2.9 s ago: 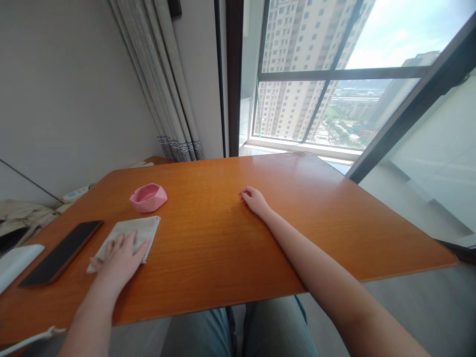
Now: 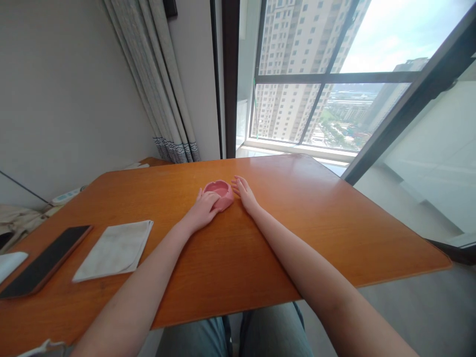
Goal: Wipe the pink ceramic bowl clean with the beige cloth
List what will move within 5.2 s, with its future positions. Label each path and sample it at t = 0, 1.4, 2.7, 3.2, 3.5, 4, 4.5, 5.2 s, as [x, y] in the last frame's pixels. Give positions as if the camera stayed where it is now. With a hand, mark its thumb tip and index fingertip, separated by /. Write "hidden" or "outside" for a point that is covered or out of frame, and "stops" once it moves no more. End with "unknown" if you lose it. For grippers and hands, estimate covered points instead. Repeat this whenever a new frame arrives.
pink ceramic bowl: [219, 194] [223, 209] [223, 209] [223, 209] [220, 201] [213, 191] [215, 185] [217, 181]
beige cloth: [115, 250] [144, 231] [215, 188] [221, 192] [222, 200] [220, 200] [224, 197] [224, 197]
left hand: [220, 208]/[222, 203] [135, 223]/[126, 226] [203, 181]/[197, 179] [212, 196]/[208, 196] [212, 197]/[213, 203] [209, 193]/[204, 184] [216, 193]/[198, 178] [215, 185]/[201, 172]
right hand: [236, 180]/[234, 178] [231, 186]/[229, 182] [227, 179]/[220, 188] [229, 196]/[224, 198] [224, 213]/[224, 208] [221, 208]/[220, 206] [224, 201]/[222, 201] [225, 200]/[225, 202]

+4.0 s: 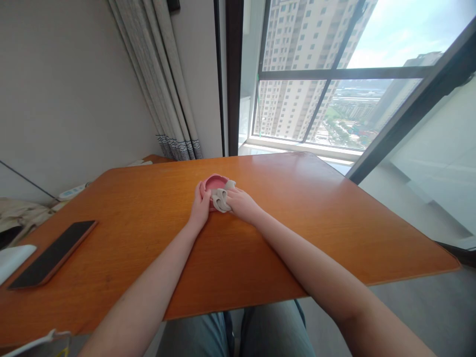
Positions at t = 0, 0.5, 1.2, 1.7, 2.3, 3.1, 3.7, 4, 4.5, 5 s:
pink ceramic bowl: [215, 188] [216, 182] [219, 179] [217, 182] [215, 180] [216, 185] [219, 184] [218, 182] [217, 186] [221, 182]
beige cloth: [222, 197] [226, 195] [226, 195] [225, 198] [226, 196] [227, 199] [231, 198] [230, 199] [229, 200] [233, 199]
left hand: [210, 190]/[205, 181] [218, 190]/[200, 175] [217, 182]/[203, 170] [215, 185]/[210, 181] [216, 186]/[211, 182] [212, 185]/[208, 180] [217, 189]/[211, 177] [221, 190]/[208, 178] [216, 189]/[209, 178] [217, 184]/[215, 178]
right hand: [223, 206]/[222, 203] [226, 198]/[224, 199] [227, 198]/[227, 200] [228, 200]/[227, 201] [227, 197]/[224, 197] [229, 195]/[223, 193] [229, 197]/[225, 196] [228, 198]/[224, 198] [228, 198]/[224, 197] [229, 198]/[226, 194]

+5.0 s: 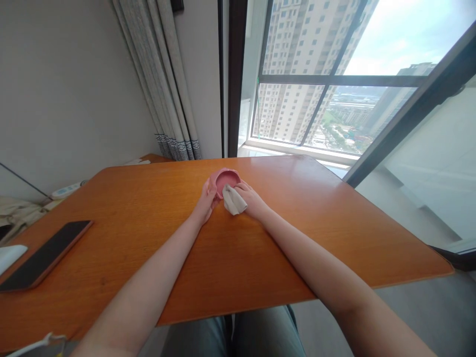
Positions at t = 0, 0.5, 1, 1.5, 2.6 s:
left hand: [217, 185]/[216, 179] [217, 186]/[215, 184] [221, 192]/[209, 175] [214, 186]/[205, 178] [214, 188]/[202, 174]

